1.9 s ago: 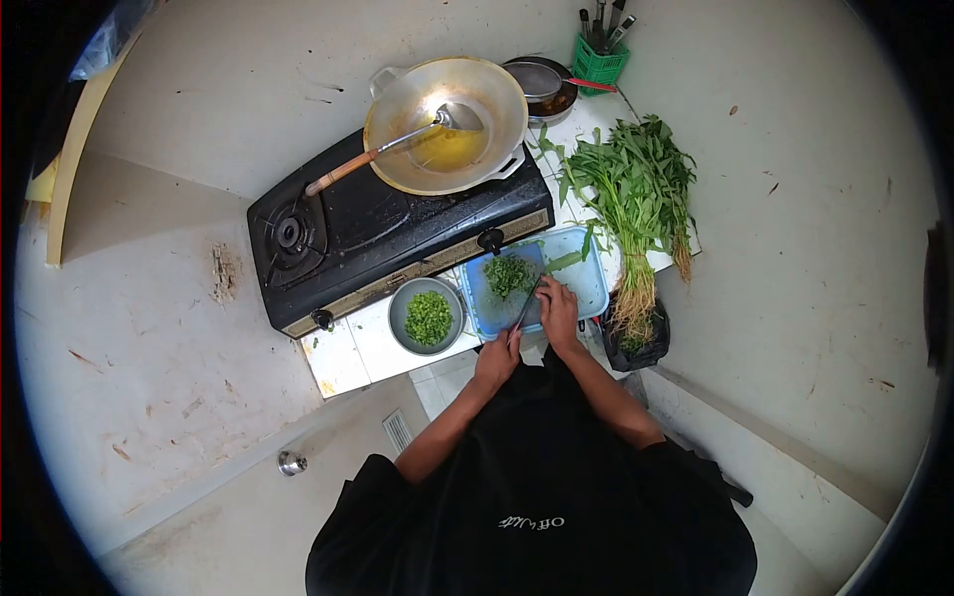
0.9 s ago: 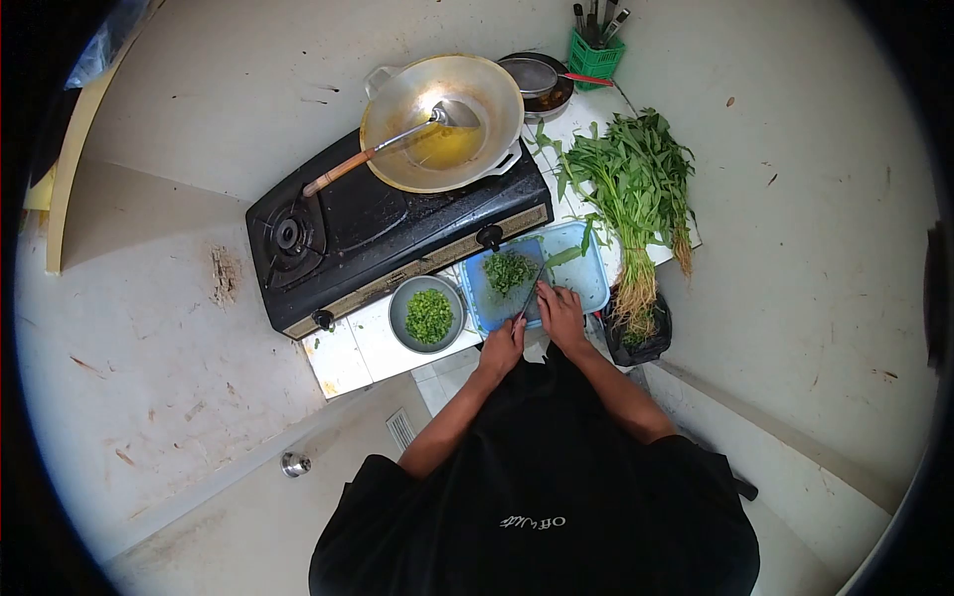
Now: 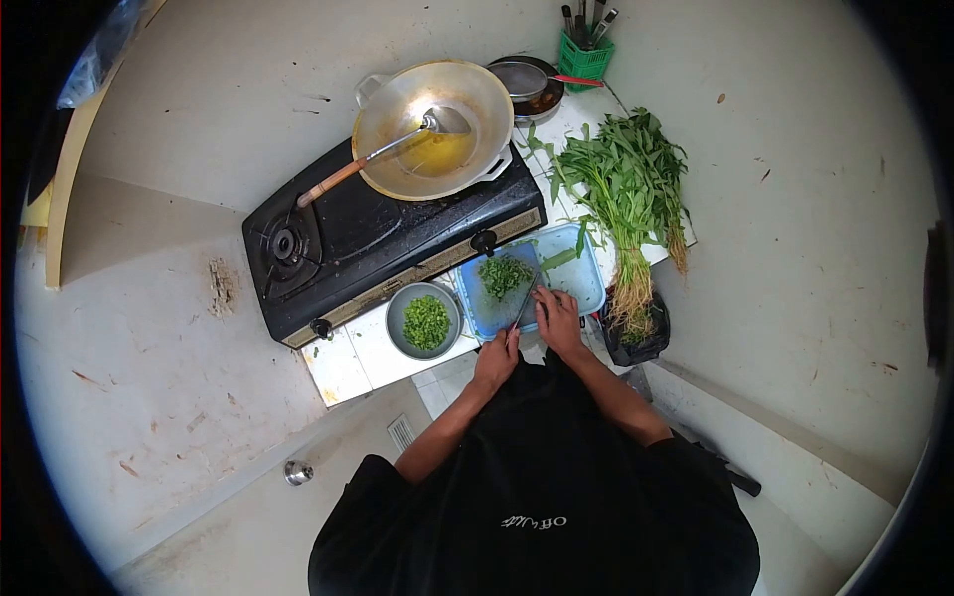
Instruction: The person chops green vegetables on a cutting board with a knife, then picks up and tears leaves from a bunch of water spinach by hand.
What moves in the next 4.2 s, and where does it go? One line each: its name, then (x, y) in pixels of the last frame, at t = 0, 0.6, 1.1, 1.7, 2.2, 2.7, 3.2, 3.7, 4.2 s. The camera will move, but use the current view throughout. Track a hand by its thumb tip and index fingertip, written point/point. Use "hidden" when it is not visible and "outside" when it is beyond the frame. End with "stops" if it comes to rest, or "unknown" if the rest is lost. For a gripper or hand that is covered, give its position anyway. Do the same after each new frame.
kitchen knife: (526, 302) (529, 294) (522, 297) (528, 301) (520, 300) (530, 303) (513, 304) (499, 309) (500, 304)
long green leaf: (559, 258) (559, 258) (559, 258) (559, 258) (559, 258) (559, 258) (559, 258) (550, 263) (569, 240)
right hand: (538, 303)/(540, 283) (539, 303)/(539, 283) (541, 303)/(540, 284) (542, 305)/(542, 284) (543, 307)/(542, 283) (540, 309)/(544, 283) (536, 307)/(537, 284) (553, 264)/(550, 253) (575, 251)/(579, 249)

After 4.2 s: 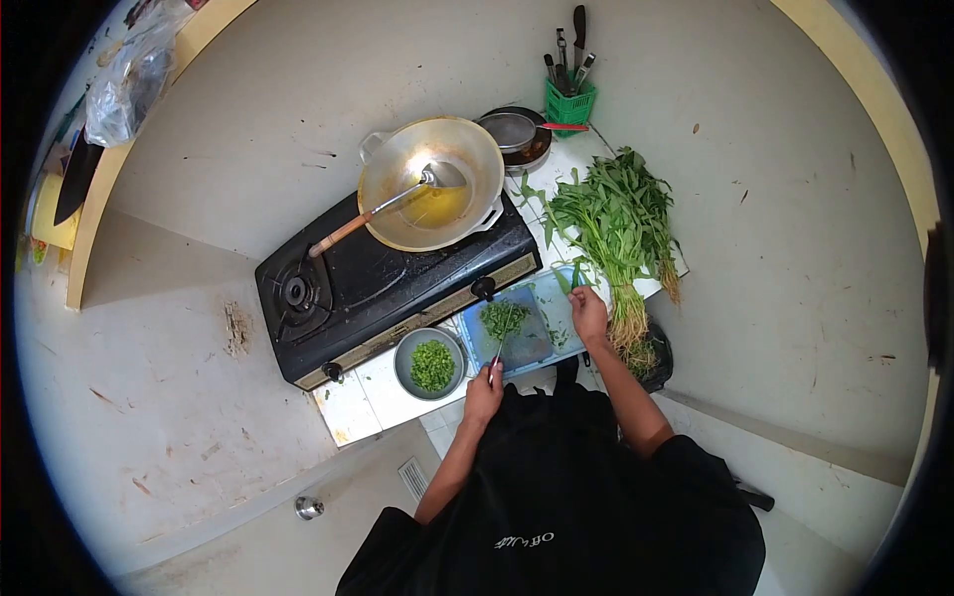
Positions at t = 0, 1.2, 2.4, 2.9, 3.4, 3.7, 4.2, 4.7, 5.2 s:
long green leaf: (563, 282) (564, 291) (528, 322) (528, 322) (524, 317) (526, 320) (524, 326) (524, 319) (536, 320)
long green leaf: (575, 276) (575, 276) (562, 289) (532, 312) (527, 310) (527, 311) (534, 315) stops
right hand: (570, 291)/(573, 289) (571, 289)/(578, 288) (558, 303)/(566, 291) (535, 328)/(537, 315) (517, 327)/(529, 317) (525, 330)/(532, 317) (533, 328)/(538, 317) (519, 333)/(526, 328) (539, 332)/(542, 328)

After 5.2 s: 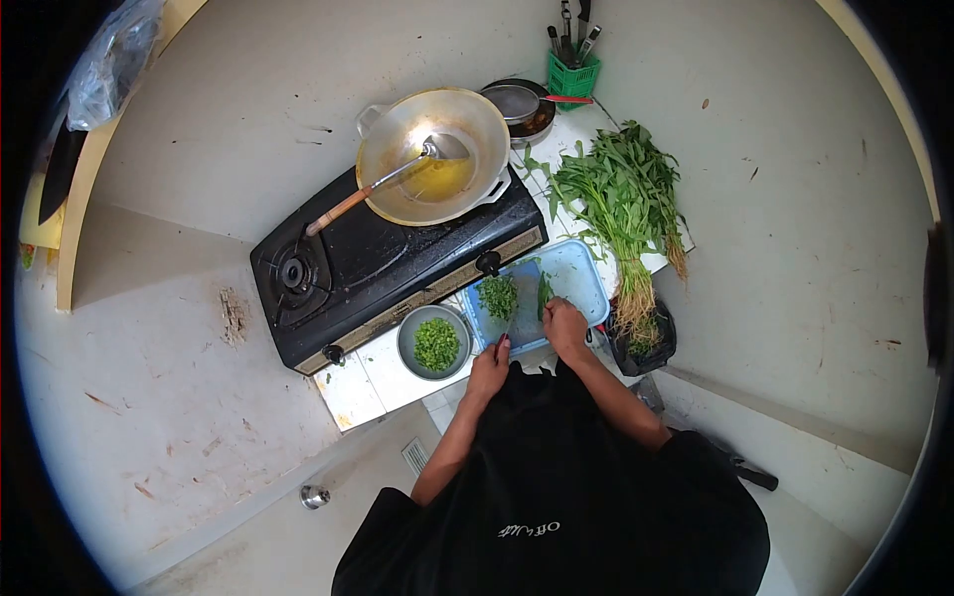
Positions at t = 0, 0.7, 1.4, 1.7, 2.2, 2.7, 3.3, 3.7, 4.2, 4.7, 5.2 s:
kitchen knife: (511, 323) (523, 341) (528, 338) (523, 330) (511, 323) (513, 317) (515, 327) (524, 324) stops
right hand: (546, 307)/(549, 304) (543, 310)/(551, 305) (544, 310)/(551, 305) (543, 313)/(549, 308) (542, 314)/(544, 313) (548, 309)/(552, 304) (557, 314)/(558, 312) (553, 316)/(558, 310) (551, 319)/(553, 312) (544, 333)/(545, 318) (550, 318)/(553, 314)

